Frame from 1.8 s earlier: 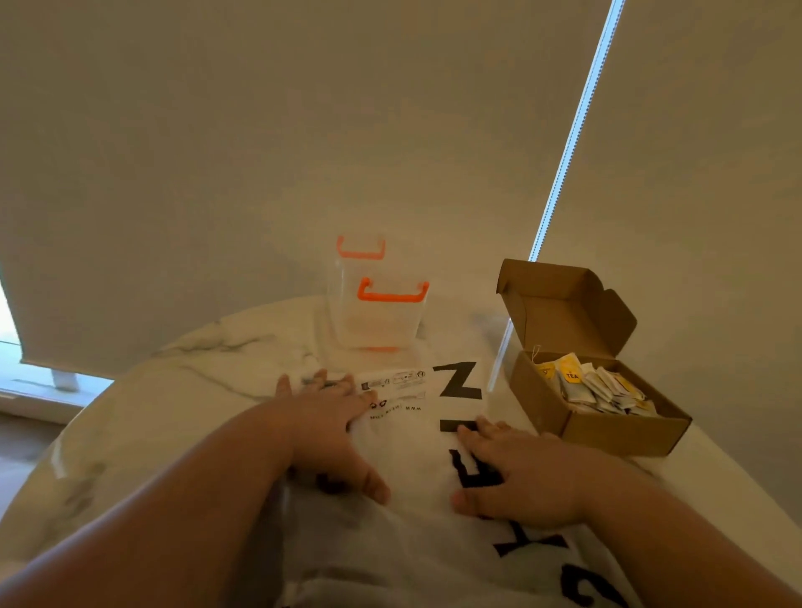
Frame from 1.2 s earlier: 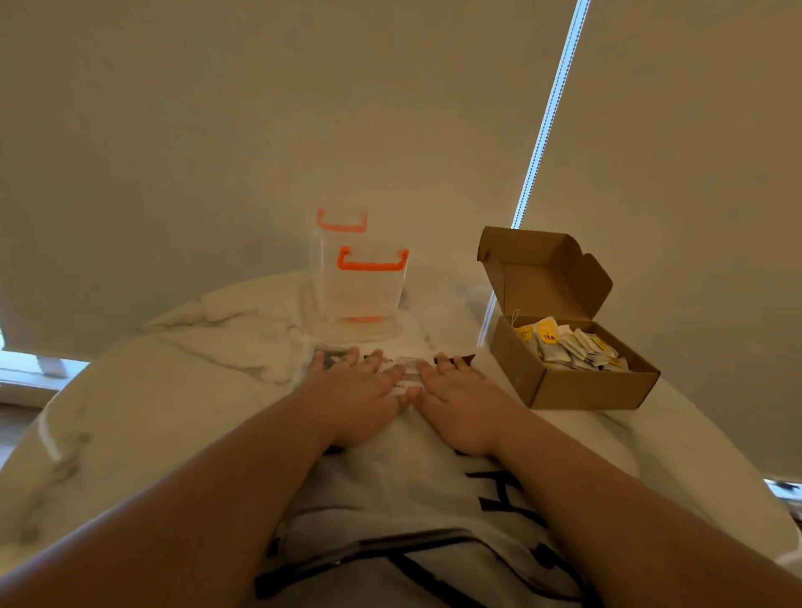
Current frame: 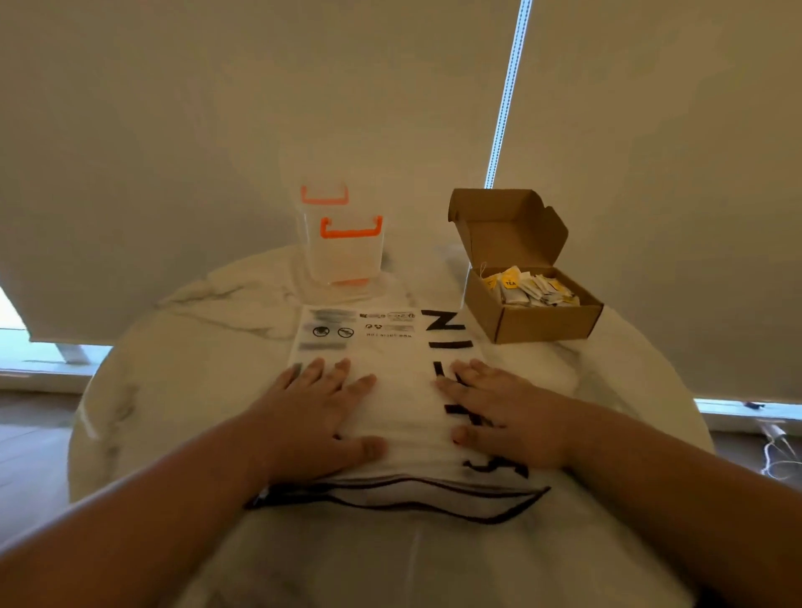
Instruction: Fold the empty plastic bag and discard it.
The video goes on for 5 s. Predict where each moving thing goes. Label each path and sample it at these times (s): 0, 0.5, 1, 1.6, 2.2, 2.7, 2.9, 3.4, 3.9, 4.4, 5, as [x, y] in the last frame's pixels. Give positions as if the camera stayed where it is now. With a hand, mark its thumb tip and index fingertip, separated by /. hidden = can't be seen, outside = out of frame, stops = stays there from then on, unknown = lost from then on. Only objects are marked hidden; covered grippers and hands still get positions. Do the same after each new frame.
frosted SHEIN plastic zip bag: [395, 395] [391, 408] [369, 415] [385, 404] [395, 388] [394, 394] [385, 395] [354, 392] [365, 409] [372, 404] [364, 403]
left hand: [384, 442]/[375, 367] [370, 535]/[354, 420] [253, 566]/[235, 566] [278, 516]/[287, 506] [269, 539]/[319, 474] [283, 527]/[307, 510] [271, 521]/[294, 500] [220, 516]/[231, 508] [394, 444]/[352, 388] [375, 459]/[348, 374] [300, 516]/[324, 471]
right hand: [452, 429]/[439, 373] [451, 463]/[443, 405] [376, 412]/[390, 355] [281, 516]/[272, 451] [301, 520]/[279, 487] [299, 495]/[306, 498] [295, 506]/[300, 501] [442, 478]/[434, 467] [377, 436]/[392, 357] [393, 431]/[409, 362] [482, 518]/[463, 460]

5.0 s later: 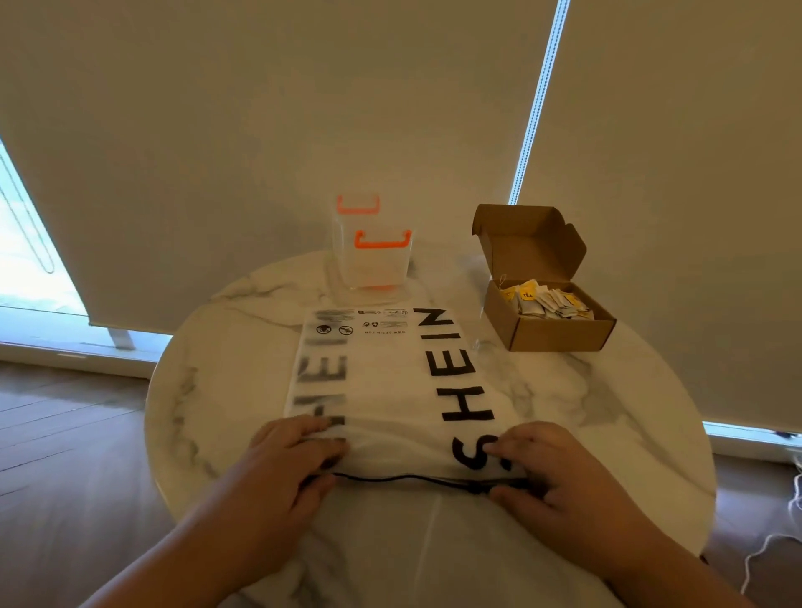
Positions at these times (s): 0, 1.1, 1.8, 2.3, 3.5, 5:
frosted SHEIN plastic zip bag: [388, 391] [385, 383] [378, 403] [359, 405] [359, 400] [354, 383]
left hand: [333, 479]/[352, 446] [309, 460]/[321, 456] [306, 445]/[303, 453] [282, 450]/[269, 455] [319, 480]/[333, 427] [334, 424]/[330, 379]
right hand: [484, 495]/[471, 446] [501, 481]/[494, 485] [507, 428]/[505, 446] [456, 414]/[448, 419] [439, 484]/[423, 417] [394, 419]/[388, 356]

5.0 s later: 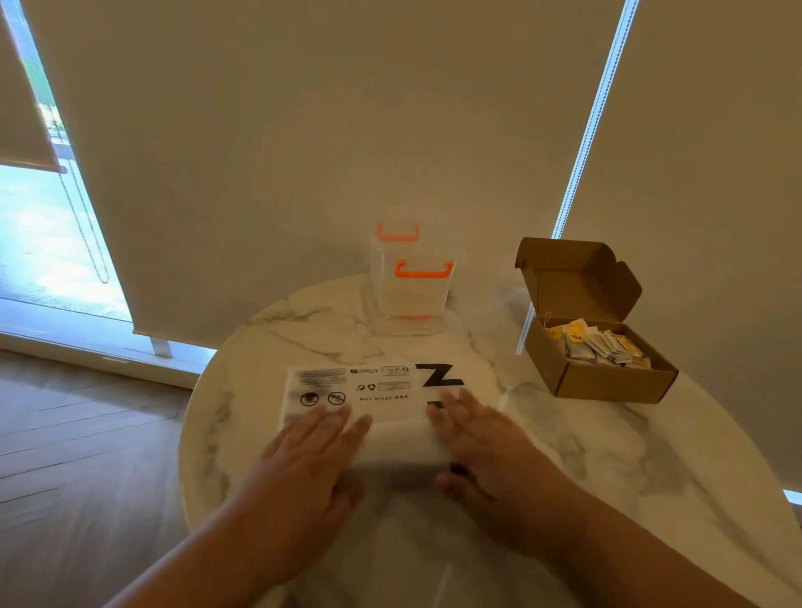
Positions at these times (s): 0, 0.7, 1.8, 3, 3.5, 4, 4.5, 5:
frosted SHEIN plastic zip bag: [392, 426] [369, 427] [386, 425] [378, 431] [387, 428] [390, 432] [403, 434] [403, 438]
left hand: [370, 473]/[366, 419] [274, 504]/[316, 451] [279, 431]/[280, 443] [292, 473]/[325, 430] [306, 455]/[305, 453] [313, 418]/[313, 403] [403, 461]/[412, 409] [399, 458]/[407, 422]
right hand: [434, 471]/[429, 399] [490, 481]/[460, 428] [494, 425]/[479, 430] [465, 471]/[451, 414] [476, 424]/[477, 442] [469, 415]/[474, 411] [415, 463]/[412, 407] [416, 454]/[413, 408]

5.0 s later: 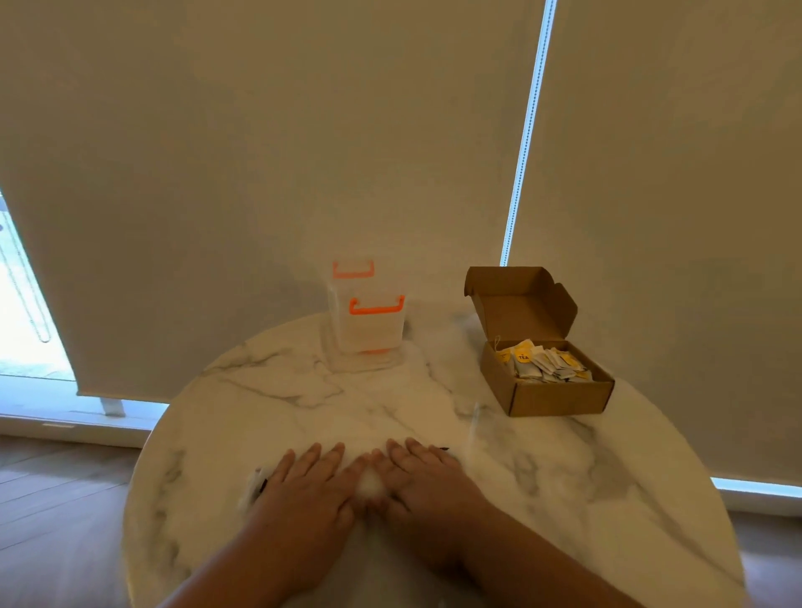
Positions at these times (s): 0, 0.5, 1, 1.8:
frosted SHEIN plastic zip bag: [363, 476] [401, 513] [617, 369] outside
left hand: [360, 498]/[367, 459] [347, 488]/[345, 484] [596, 400]/[582, 376] outside/[801, 560]
right hand: [376, 491]/[373, 444] [460, 509]/[460, 502] [694, 427]/[689, 444] outside

